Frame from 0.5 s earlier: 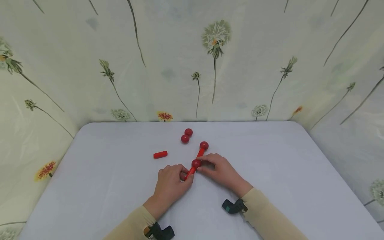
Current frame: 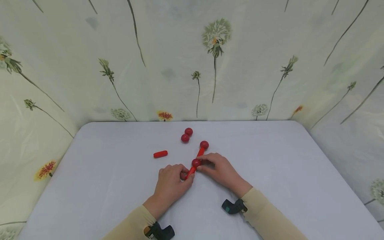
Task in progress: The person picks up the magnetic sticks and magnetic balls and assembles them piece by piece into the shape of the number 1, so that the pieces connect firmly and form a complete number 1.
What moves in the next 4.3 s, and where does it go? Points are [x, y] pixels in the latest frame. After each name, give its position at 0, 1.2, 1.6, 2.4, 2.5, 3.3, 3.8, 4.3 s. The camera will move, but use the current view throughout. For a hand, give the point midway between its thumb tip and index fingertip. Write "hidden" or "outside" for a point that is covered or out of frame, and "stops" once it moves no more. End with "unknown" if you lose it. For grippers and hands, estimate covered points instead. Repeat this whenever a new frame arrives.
red magnetic ball: [185, 138] [185, 138] [185, 138] [185, 138] [185, 138] [178, 138] [173, 146] [170, 158]
left hand: [198, 173] [187, 153] [187, 143] [194, 138] [193, 138] [187, 138] [182, 146] [180, 157]

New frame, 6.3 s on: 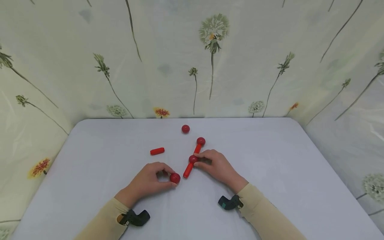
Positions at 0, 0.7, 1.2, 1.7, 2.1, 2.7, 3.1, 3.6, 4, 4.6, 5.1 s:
red magnetic ball-and-stick chain: [193, 159] [193, 159] [193, 158] [194, 159] [193, 159] [193, 158] [194, 157] [194, 155] [195, 154] [197, 149] [199, 144]
red magnetic ball: [175, 178] [177, 180] [180, 182] [181, 181] [183, 182] [183, 181] [183, 179] [184, 177] [184, 175] [186, 169] [189, 162]
left hand: [184, 177] [185, 179] [188, 181] [190, 180] [191, 181] [191, 180] [191, 178] [185, 166] [166, 150] stops
right hand: [202, 159] [202, 159] [202, 159] [202, 160] [201, 159] [201, 158] [202, 158] [203, 156] [203, 155] [205, 150] [207, 145]

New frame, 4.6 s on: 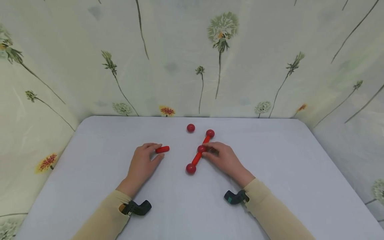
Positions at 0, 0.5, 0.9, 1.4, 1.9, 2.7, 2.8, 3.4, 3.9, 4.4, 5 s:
red magnetic ball-and-stick chain: [202, 149] [204, 143] stops
red magnetic ball: [191, 169] [193, 162] [194, 159] stops
red magnetic stick: [163, 149] [163, 149] [162, 149] [162, 151] [162, 151] [163, 152] [164, 152] [169, 155] [173, 158] [176, 161] [180, 163]
left hand: [171, 149] [171, 149] [171, 148] [171, 151] [171, 151] [172, 152] [172, 152] [177, 155] [181, 158] [184, 161] [188, 163]
right hand: [210, 150] [212, 145] [213, 141] stops

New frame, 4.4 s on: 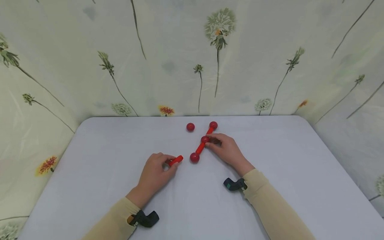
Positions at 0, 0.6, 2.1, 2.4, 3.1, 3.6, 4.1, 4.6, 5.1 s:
red magnetic stick: [176, 161] [180, 163] [186, 166] stops
left hand: [184, 160] [188, 162] [194, 165] [194, 165] [195, 167] [195, 167] [195, 166] [195, 166] [189, 138]
right hand: [214, 141] [213, 140] [213, 140] [213, 141] [213, 141] [214, 142] [205, 155] stops

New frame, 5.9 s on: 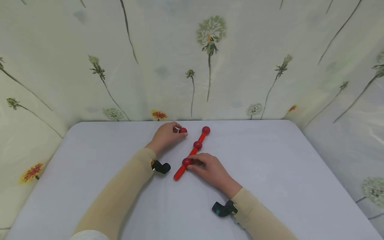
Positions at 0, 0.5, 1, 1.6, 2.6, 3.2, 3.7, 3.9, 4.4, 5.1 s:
red magnetic ball: [183, 132] [173, 138] [164, 154] [161, 163] [163, 175] [166, 183] [167, 184] [169, 184] [171, 183] [173, 184]
left hand: [191, 132] [182, 138] [173, 152] [170, 161] [172, 174] [175, 182] [175, 182] [176, 182] [178, 182] [180, 182]

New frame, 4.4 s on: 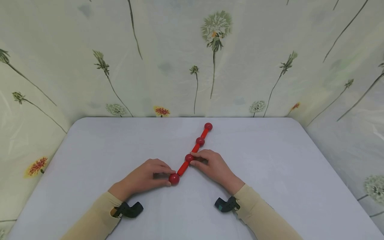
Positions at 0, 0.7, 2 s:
red magnetic ball-and-stick chain: [200, 141] [201, 141] [189, 152]
red magnetic ball: [190, 159] [190, 159] [183, 174]
red magnetic stick: [183, 169] [183, 169] [180, 187]
red magnetic ball: [174, 179] [177, 179] [176, 202]
left hand: [181, 178] [184, 177] [184, 198]

